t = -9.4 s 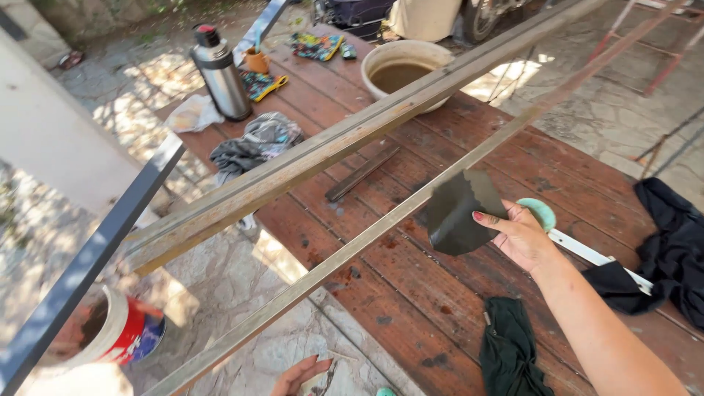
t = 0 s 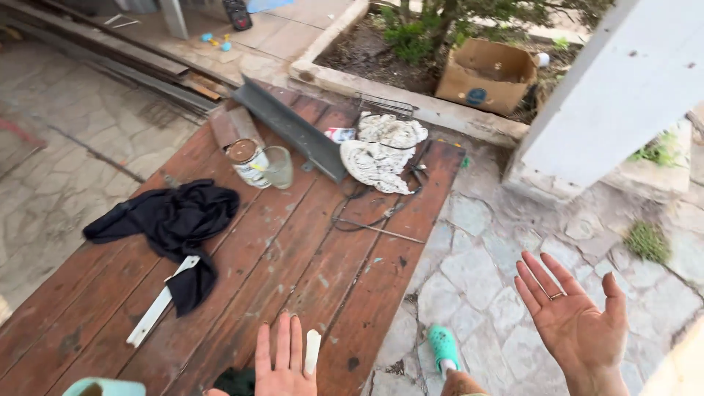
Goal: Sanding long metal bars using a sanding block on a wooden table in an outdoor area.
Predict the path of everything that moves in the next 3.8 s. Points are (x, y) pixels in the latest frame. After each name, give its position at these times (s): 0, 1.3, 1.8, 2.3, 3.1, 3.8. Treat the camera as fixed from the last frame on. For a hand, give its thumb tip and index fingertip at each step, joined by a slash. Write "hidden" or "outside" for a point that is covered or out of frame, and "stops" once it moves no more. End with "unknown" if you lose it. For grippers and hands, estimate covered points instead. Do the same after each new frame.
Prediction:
left hand: (217, 388)/(263, 324) (404, 77)/(402, 57) (400, 100)/(378, 102) (339, 94)/(311, 97) (205, 15)/(178, 12) (174, 44)/(137, 50)
right hand: (607, 273)/(542, 258) outside outside outside outside/(165, 8) (61, 34)/(81, 61)

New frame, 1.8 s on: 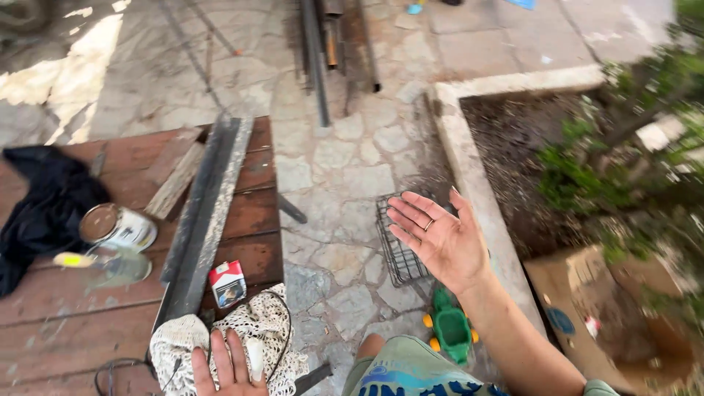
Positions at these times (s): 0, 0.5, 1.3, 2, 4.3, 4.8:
left hand: (208, 389)/(198, 352) (148, 307)/(143, 267) (158, 60)/(156, 27) (95, 72)/(66, 47) unknown
right hand: (451, 192)/(403, 195) (320, 59)/(292, 84) outside outside outside outside

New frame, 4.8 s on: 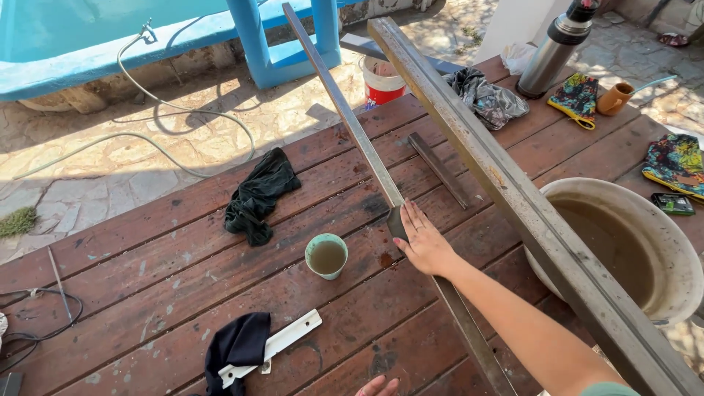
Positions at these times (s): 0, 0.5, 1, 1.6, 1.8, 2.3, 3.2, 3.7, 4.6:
dark octagonal sandpaper sheet: (398, 223) (395, 230) (412, 270) outside outside outside outside (492, 389) (443, 370)
mint green plastic cup: (327, 256) (327, 256) (327, 256) (327, 256) (327, 256) (327, 256) (327, 256) (327, 256) (345, 313)
right hand: (395, 239)/(402, 207) (390, 248)/(396, 216) (411, 299)/(419, 260) outside/(479, 388) outside outside outside/(550, 387) outside/(520, 378) (471, 352)/(450, 330)

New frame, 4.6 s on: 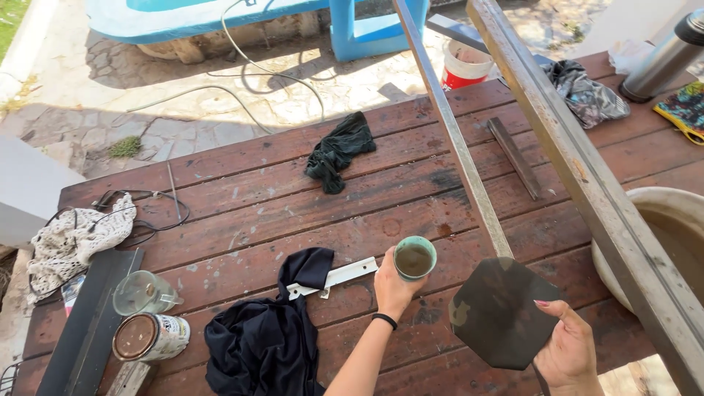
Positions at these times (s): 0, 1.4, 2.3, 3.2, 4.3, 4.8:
dark octagonal sandpaper sheet: (507, 314) (449, 303) (440, 271) (419, 253) (530, 336) (490, 254)
left hand: (429, 272)/(404, 246) (415, 296)/(416, 299) (404, 336)/(401, 317) (338, 369)/(340, 355) (341, 382)/(344, 369) unknown
right hand: (540, 301)/(520, 283) (480, 294)/(468, 280) (444, 265)/(435, 249) (413, 245)/(417, 243) (540, 355)/(544, 334) (481, 276)/(499, 244)

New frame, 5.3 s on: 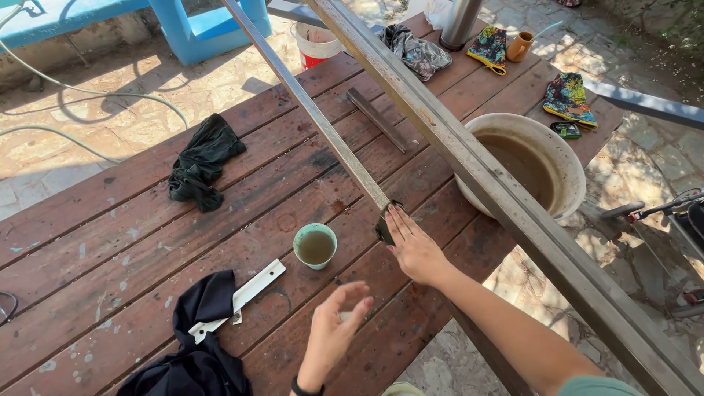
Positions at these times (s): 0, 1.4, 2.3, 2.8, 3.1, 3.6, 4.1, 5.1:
dark octagonal sandpaper sheet: (388, 224) (409, 242) (439, 271) (486, 335) (418, 244) (446, 276) (456, 301) (389, 208)
left hand: (368, 297)/(367, 283) (365, 181)/(358, 189) (358, 176)/(353, 184) (524, 381)/(502, 316) (460, 267)/(432, 232) (475, 296)/(447, 253) (475, 311)/(456, 265) (422, 233)/(402, 198)
right hand: (393, 253)/(392, 222) (398, 258)/(408, 228) (387, 278)/(425, 249) outside/(634, 387) outside outside outside outside

